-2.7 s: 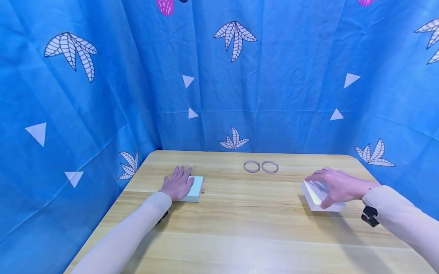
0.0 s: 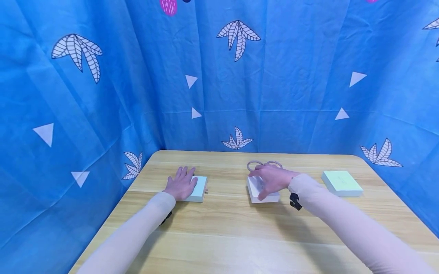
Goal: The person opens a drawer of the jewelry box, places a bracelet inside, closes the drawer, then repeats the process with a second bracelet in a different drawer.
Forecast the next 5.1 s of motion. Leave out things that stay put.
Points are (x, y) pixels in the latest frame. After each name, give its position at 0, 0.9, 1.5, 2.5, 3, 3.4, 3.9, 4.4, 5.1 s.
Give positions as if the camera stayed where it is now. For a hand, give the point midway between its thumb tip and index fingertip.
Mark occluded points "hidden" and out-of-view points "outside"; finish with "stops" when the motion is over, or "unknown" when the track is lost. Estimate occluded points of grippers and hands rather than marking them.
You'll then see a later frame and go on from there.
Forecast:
white jewelry box with sliding drawer: (263, 190) (250, 190) (244, 190) stops
right hand: (251, 188) (237, 189) (231, 190) (233, 188) (243, 187) (251, 187) (257, 187) stops

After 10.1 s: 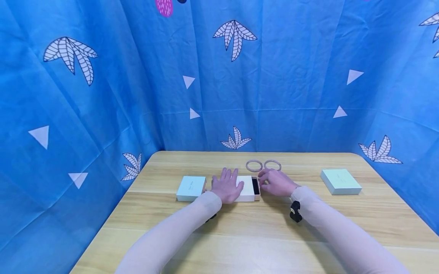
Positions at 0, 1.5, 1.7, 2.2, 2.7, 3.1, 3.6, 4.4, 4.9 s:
right hand: (257, 188) (265, 188) (267, 188) (269, 188) (271, 188) (271, 188) (270, 181) (255, 168) (250, 168)

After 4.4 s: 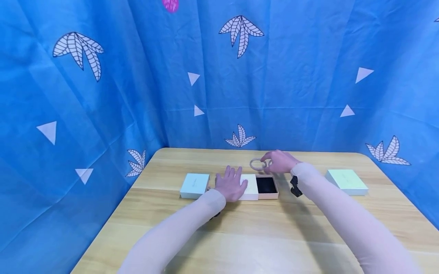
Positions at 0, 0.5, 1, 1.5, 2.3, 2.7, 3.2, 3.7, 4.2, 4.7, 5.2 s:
pale purple bangle bracelet: (258, 164) (258, 164) (258, 164) (257, 164) (257, 164) (258, 164) (258, 164) (262, 164) (266, 166) (269, 171) (271, 177)
right hand: (260, 167) (254, 166) (252, 166) (252, 166) (250, 165) (250, 164) (251, 163) (255, 164) (260, 167) (264, 173) (267, 179)

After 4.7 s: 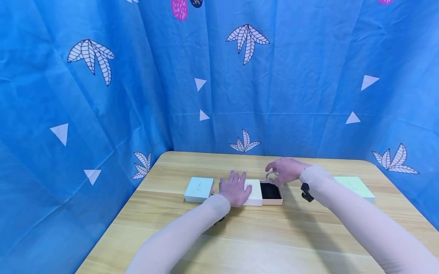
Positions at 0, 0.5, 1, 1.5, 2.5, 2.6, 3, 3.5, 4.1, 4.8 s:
pale purple bangle bracelet: (274, 177) (276, 182) (273, 187) (270, 189) (270, 191) stops
right hand: (268, 178) (271, 184) (267, 188) (263, 190) (261, 191) (261, 191) (266, 189) (272, 190) stops

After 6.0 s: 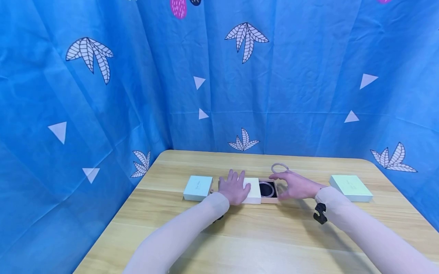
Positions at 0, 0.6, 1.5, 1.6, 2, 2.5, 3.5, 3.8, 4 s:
right hand: (271, 188) (269, 188) (263, 188) (263, 188) (259, 188) (256, 188) stops

